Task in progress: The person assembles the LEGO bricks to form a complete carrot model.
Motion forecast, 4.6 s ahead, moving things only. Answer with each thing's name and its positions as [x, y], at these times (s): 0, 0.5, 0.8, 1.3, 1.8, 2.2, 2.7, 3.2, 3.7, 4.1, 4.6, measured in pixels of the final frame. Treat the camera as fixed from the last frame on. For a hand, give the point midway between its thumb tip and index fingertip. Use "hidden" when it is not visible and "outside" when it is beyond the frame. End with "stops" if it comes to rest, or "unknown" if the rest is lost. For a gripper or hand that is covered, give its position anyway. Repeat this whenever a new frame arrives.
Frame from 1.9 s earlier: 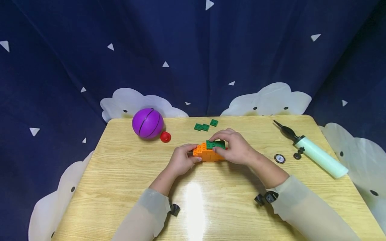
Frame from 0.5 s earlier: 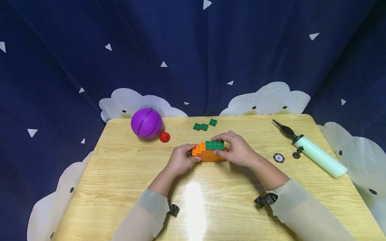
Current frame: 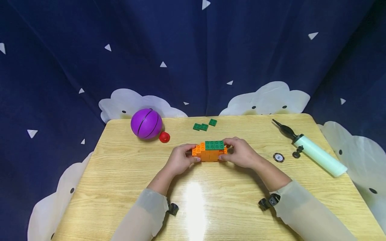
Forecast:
small green LEGO brick: [197, 127] [197, 127] [197, 127] [197, 127] [197, 127] [197, 127] [197, 126] [197, 127] [194, 130] [192, 131] [191, 134]
left hand: [200, 152] [200, 152] [199, 153] [193, 146] [194, 136] [195, 131] [198, 127] [198, 127] [195, 129] [193, 131] [194, 134]

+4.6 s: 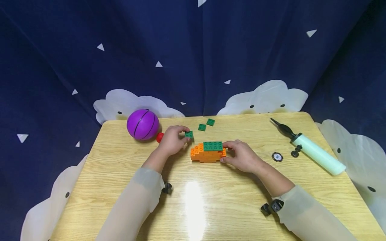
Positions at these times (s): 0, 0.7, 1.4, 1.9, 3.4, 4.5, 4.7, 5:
small green LEGO brick: [189, 135] [190, 140] [197, 146] stops
left hand: [191, 135] [193, 141] [200, 146] [202, 147] [202, 144] [200, 130] stops

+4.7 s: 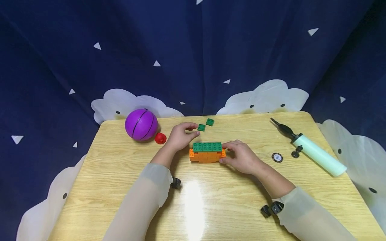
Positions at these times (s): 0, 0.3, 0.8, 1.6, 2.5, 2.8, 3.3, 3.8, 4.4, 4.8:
small green LEGO brick: [201, 127] [201, 127] [201, 127] [200, 129] [189, 133] [189, 135] [189, 140] [187, 143] [190, 146] [193, 147]
left hand: [200, 129] [201, 128] [202, 128] [200, 129] [191, 133] [191, 134] [192, 140] [190, 143] [194, 146] [197, 147]

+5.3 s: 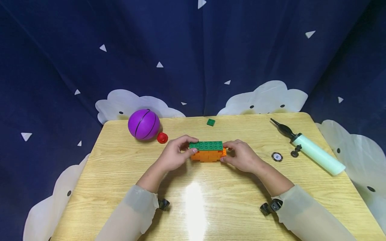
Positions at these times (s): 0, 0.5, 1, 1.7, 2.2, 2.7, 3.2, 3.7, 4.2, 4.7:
left hand: [200, 146] [200, 146] [199, 146] [198, 152] stops
right hand: [223, 152] [223, 152] [222, 152] [223, 152] [226, 152] [226, 141] [220, 133] [216, 126] [213, 123] [213, 124]

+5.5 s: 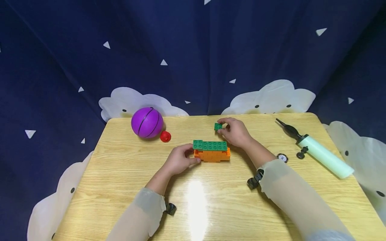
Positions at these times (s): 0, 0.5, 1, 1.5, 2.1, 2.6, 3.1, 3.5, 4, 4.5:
small green LEGO brick: [218, 127] [224, 129] [226, 133] [226, 142] [227, 145] [227, 145] [227, 144] [227, 144] [227, 144] [225, 141]
right hand: [220, 126] [224, 128] [226, 132] [226, 140] [226, 144] [226, 145] [226, 143] [229, 150] [230, 156] [229, 156]

